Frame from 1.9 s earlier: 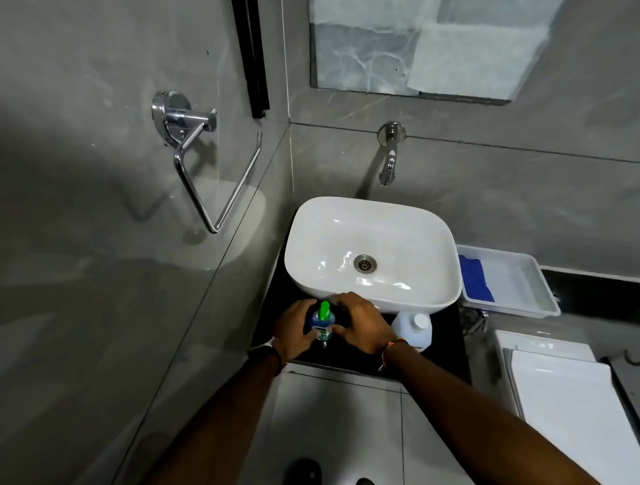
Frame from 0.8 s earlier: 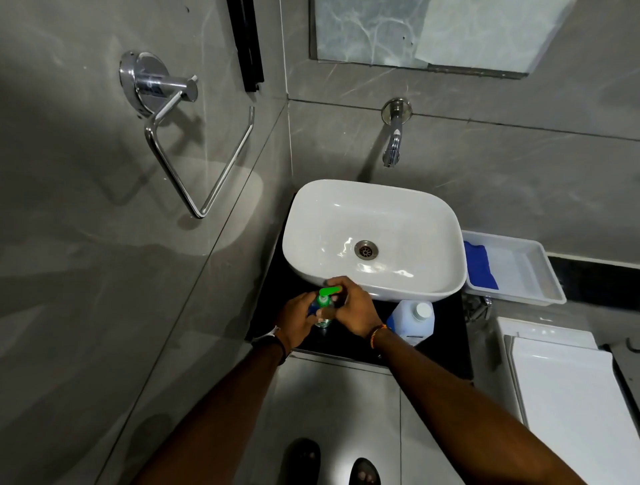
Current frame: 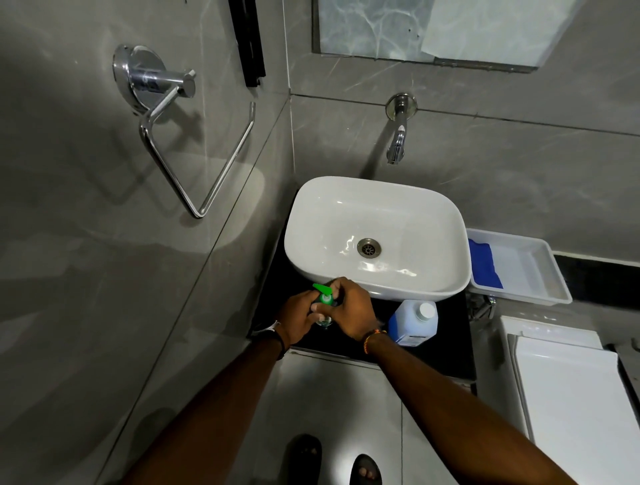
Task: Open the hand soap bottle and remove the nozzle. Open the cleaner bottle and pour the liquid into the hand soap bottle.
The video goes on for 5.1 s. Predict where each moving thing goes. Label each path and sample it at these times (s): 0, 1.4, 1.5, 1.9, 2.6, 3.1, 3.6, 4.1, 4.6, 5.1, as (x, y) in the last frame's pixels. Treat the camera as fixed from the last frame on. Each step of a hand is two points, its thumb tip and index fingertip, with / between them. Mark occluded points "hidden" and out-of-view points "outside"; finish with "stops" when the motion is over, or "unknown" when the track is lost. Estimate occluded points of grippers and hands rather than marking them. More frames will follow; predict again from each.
green pump nozzle: (325, 295) (326, 295) (326, 292) (349, 255) (348, 301) stops
pale blue cleaner bottle: (414, 323) (414, 323) (414, 323) (414, 323) (414, 323) (414, 323) (414, 323) (423, 327) stops
left hand: (319, 315)/(324, 300) (319, 317)/(325, 298) (319, 316)/(324, 298) (322, 315)/(325, 293) (322, 317)/(320, 291) (324, 321)/(311, 285) (311, 343)/(303, 320) (408, 329)/(405, 306) (432, 326)/(426, 308) (423, 323)/(426, 299)
right hand: (314, 309)/(332, 298) (316, 309)/(329, 299) (320, 303)/(326, 292) (345, 265)/(347, 251) (359, 308)/(359, 297) (357, 310)/(353, 301) (377, 362)/(387, 360) (419, 359)/(441, 314) (411, 342)/(423, 307) (412, 340)/(425, 305)

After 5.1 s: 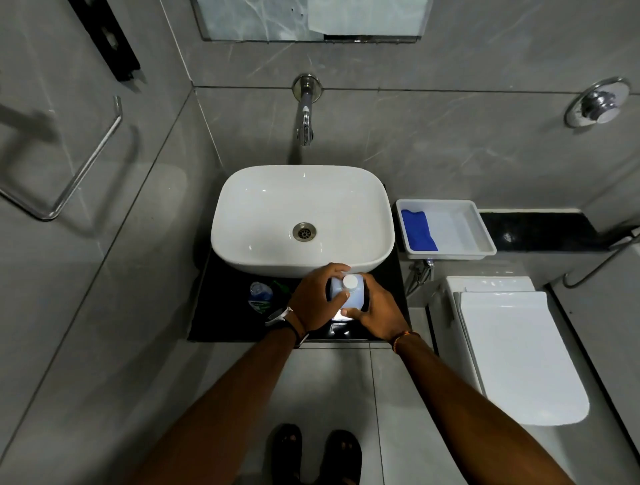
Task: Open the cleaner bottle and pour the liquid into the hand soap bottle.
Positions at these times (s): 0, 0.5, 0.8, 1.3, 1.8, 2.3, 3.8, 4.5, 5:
clear hand soap bottle: (260, 297) (260, 297) (260, 297) (260, 297) (260, 297) (260, 297) (261, 297) (287, 272) (289, 275)
pale blue cleaner bottle: (347, 297) (350, 298) (348, 298) (348, 297) (346, 298) (346, 297) (343, 296) (330, 252) (327, 252)
small white bottle cap: (350, 282) (349, 283) (348, 281) (337, 273) (303, 319) stops
left hand: (345, 292)/(346, 270) (354, 290)/(357, 272) (362, 295)/(347, 277) (349, 277)/(336, 272) (304, 329)/(304, 316) (303, 326)/(306, 311) (265, 307)/(257, 286) (288, 280)/(283, 254) (294, 281)/(288, 255)
right hand: (341, 311)/(352, 276) (341, 311)/(352, 277) (339, 311)/(351, 279) (340, 311)/(353, 278) (339, 311)/(352, 278) (340, 310)/(352, 279) (335, 308)/(353, 279) (322, 275)/(335, 229) (326, 275)/(331, 227)

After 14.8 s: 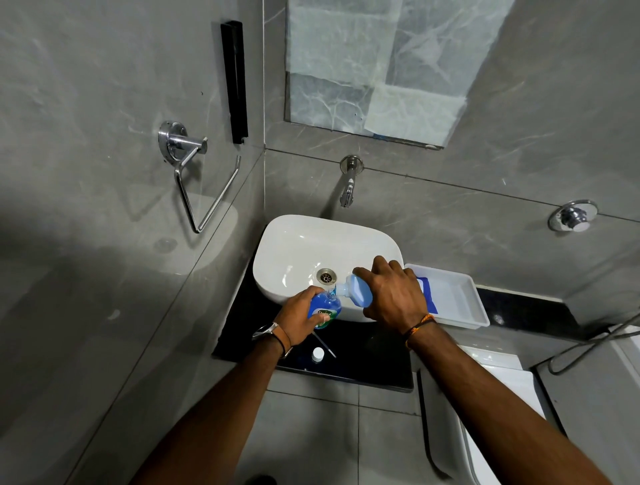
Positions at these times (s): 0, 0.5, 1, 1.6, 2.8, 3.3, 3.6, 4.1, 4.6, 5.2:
clear hand soap bottle: (324, 308) (324, 308) (325, 307) (327, 305) (324, 306) (325, 304) (325, 304) (325, 304) (319, 309) (297, 331)
pale blue cleaner bottle: (360, 290) (359, 291) (361, 291) (363, 288) (361, 289) (361, 288) (359, 288) (359, 287) (369, 300) (373, 333)
left hand: (325, 315)/(323, 294) (326, 317)/(323, 295) (328, 315)/(325, 294) (330, 313)/(326, 291) (326, 314)/(323, 291) (327, 312)/(324, 290) (327, 313)/(323, 290) (328, 312)/(324, 290) (321, 318)/(317, 297) (297, 342)/(295, 322)
right hand: (365, 311)/(358, 270) (364, 313)/(358, 271) (366, 312)/(359, 269) (368, 307)/(360, 266) (364, 312)/(360, 270) (365, 307)/(358, 267) (365, 305)/(357, 266) (366, 305)/(358, 267) (358, 314)/(369, 280) (372, 352)/(380, 321)

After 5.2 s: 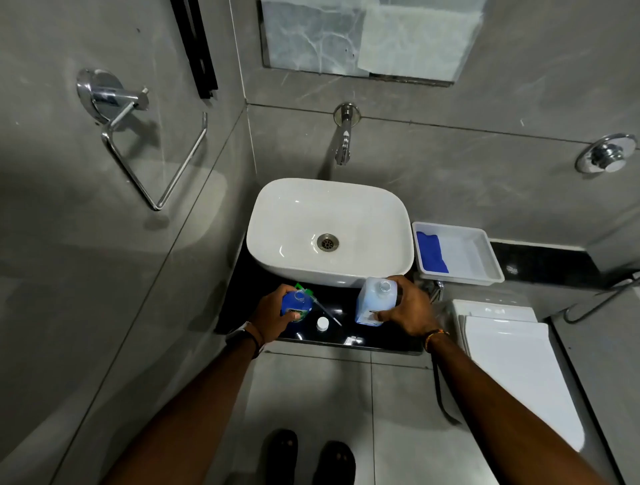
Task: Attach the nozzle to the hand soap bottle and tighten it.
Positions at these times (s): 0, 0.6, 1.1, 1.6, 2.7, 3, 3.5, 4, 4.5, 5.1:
clear hand soap bottle: (296, 304) (289, 303) (286, 306) (280, 308) stops
green pump nozzle: (308, 294) (308, 294) (308, 294) (289, 272) (251, 232) (245, 258) (251, 270) stops
left hand: (297, 315)/(294, 295) (292, 314)/(287, 293) (287, 316)/(282, 296) (282, 317)/(277, 297) stops
right hand: (376, 322)/(384, 289) (376, 319)/(386, 289) (336, 321)/(337, 319) (302, 303)/(313, 294) (283, 266)/(290, 253) (278, 293)/(277, 278) (280, 305)/(277, 297) (272, 307)/(288, 297) (267, 307)/(280, 292) (273, 307)/(279, 293)

